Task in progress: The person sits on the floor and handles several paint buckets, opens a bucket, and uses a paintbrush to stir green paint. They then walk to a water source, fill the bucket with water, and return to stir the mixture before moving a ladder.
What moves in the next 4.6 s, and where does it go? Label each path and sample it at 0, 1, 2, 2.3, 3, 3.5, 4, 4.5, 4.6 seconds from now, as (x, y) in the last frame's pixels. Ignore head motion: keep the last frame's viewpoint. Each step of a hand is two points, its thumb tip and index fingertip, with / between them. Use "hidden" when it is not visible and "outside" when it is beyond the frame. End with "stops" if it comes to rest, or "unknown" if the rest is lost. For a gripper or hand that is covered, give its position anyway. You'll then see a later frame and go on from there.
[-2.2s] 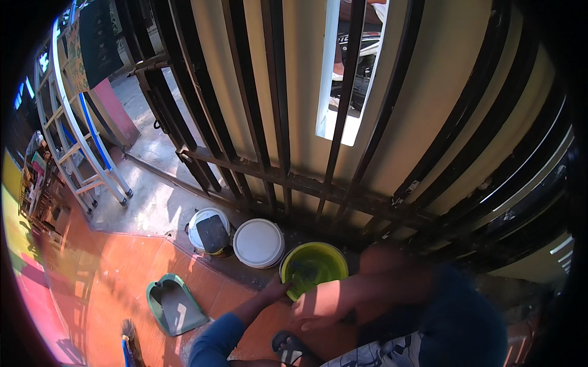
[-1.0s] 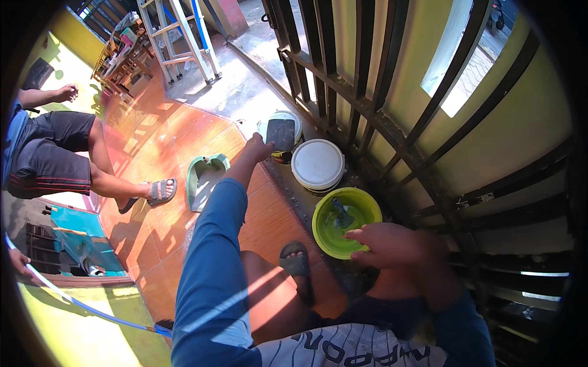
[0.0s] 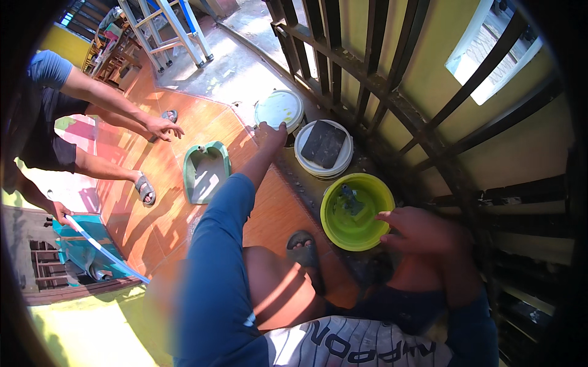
white bucket lid with green-painted underside: (278, 111) (279, 111) (281, 100) (304, 91) (322, 145) stops
green paint bucket with white handle: (284, 128) (284, 128) (284, 128) (284, 128) (284, 128) (284, 128) (284, 128) (278, 114) (277, 114)
left hand: (282, 127)/(263, 126) (264, 124)/(259, 131) (265, 107)/(264, 107) (294, 106)/(290, 97) (307, 173)/(312, 166) (293, 149)/(296, 145) (271, 135)/(272, 140) (259, 119)/(267, 129) (259, 121)/(266, 129)
right hand: (384, 240)/(380, 218) (394, 229)/(390, 209) (395, 231)/(392, 212) (395, 230)/(391, 209) (396, 232)/(392, 211) (396, 234)/(391, 211) (396, 234)/(392, 211) (396, 227)/(392, 207) (395, 226)/(391, 207)

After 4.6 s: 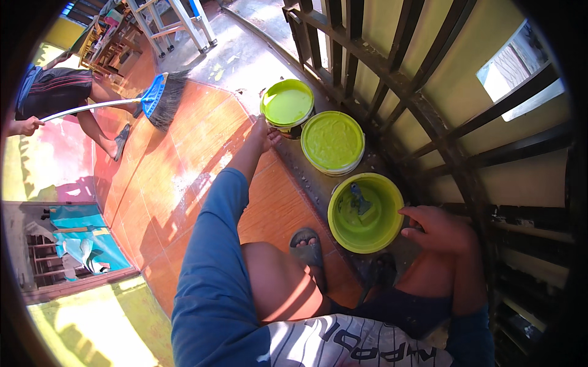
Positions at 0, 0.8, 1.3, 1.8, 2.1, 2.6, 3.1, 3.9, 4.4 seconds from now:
green paint bucket with white handle: (288, 107) (295, 107) (293, 111) (267, 149) (260, 218) (298, 297) (326, 309) (406, 341) (440, 337)
left hand: (264, 111)/(272, 120) (273, 74)/(273, 81) (265, 75)/(263, 83) (227, 94)/(224, 101) (217, 138)/(213, 145) (248, 241)/(244, 250) (323, 315)/(317, 313) (368, 330)/(358, 316) (403, 303)/(389, 292)
right hand: (406, 234)/(403, 213) (406, 231)/(404, 210) (407, 232)/(404, 212) (411, 242)/(406, 221) (408, 252)/(402, 229) (403, 268)/(395, 241) (400, 307)/(408, 268) (432, 353)/(452, 328) (429, 364)/(448, 337)

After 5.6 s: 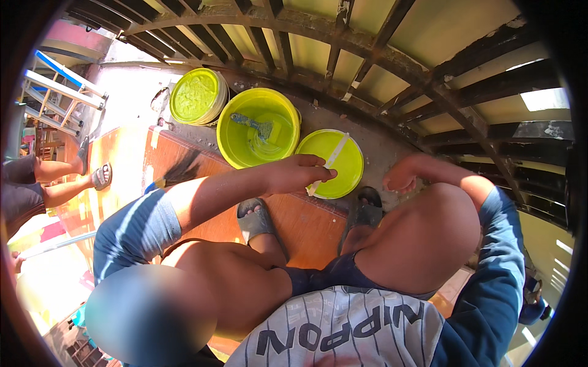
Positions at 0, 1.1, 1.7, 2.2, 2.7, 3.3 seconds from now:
green paint bucket with white handle: (329, 163) (324, 164) (328, 168) (331, 173) (318, 174) (313, 163)
left hand: (331, 172)/(320, 165) (332, 167)/(330, 181) (346, 177)/(338, 183) (358, 213)/(346, 197) (346, 229)/(339, 214) (326, 203)/(318, 182)
right hand: (394, 191)/(395, 190) (344, 170)/(339, 171) (346, 167)/(338, 168) (393, 216)/(380, 217) (398, 229)/(386, 230) (392, 224)/(382, 227)

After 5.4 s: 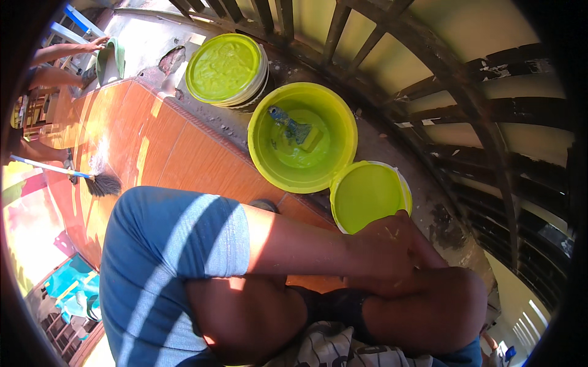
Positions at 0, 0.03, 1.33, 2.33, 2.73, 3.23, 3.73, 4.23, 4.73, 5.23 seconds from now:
paintbrush with blue handle: (295, 128) (295, 128) (295, 128) (283, 118) (312, 123) (342, 132) (355, 146) (366, 145) (399, 121) (384, 130)
left hand: (411, 268)/(404, 230) (411, 269)/(405, 230) (403, 254)/(393, 224) (326, 293)/(325, 283) (318, 267)/(291, 264) (349, 208)/(335, 195) (326, 189)/(330, 195) (309, 176)/(325, 176) (346, 207)/(338, 187) (347, 213)/(340, 192)
right hand: (402, 214)/(389, 214) (402, 213)/(389, 213) (412, 186)/(402, 184) (276, 128)/(290, 120) (317, 115)/(321, 114) (361, 113)/(359, 115) (370, 146)/(372, 138) (386, 139)/(386, 134) (428, 110)/(413, 110) (413, 105)/(400, 111)

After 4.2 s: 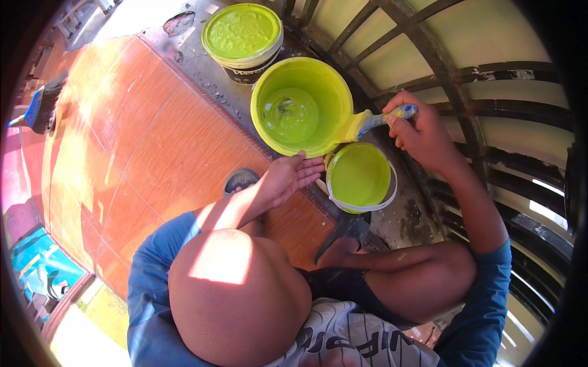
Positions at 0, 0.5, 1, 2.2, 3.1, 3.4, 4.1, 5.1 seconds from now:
paintbrush with blue handle: (369, 121) (396, 109) (377, 118) (354, 108) (397, 135) (410, 130) (403, 136) (353, 135)
left hand: (302, 150)/(316, 155) (332, 188)/(324, 170) (332, 193)/(326, 173) (319, 188)/(321, 190) (291, 172)/(293, 166) (310, 169)/(311, 159) (331, 193)/(328, 181) (331, 200)/(330, 188)
right hand: (388, 118)/(387, 114) (424, 103)/(410, 102) (408, 101)/(394, 104) (405, 127)/(388, 113) (412, 130)/(407, 123) (422, 117)/(420, 123) (415, 137)/(408, 131) (389, 129)/(376, 124)

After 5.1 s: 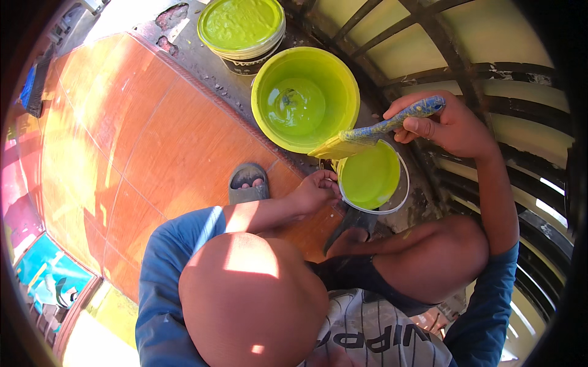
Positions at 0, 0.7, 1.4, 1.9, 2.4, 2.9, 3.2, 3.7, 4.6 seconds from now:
paintbrush with blue handle: (369, 132) (313, 166) (397, 99) (391, 98) (403, 109) (396, 109) (421, 105) (432, 76) (457, 90)
left hand: (340, 193)/(339, 180) (272, 137)/(283, 136) (271, 139)/(277, 135) (287, 149)/(289, 137) (290, 148)/(290, 135) (284, 147)/(284, 133) (280, 149)/(280, 135) (261, 157)/(260, 151) (201, 36)/(206, 38)
right hand: (406, 126)/(391, 119) (340, 207)/(321, 188) (439, 103)/(425, 96) (428, 107)/(416, 98) (433, 109)/(425, 105) (424, 107)/(416, 102) (453, 108)/(445, 101) (497, 95)/(478, 84) (512, 116)/(490, 98)

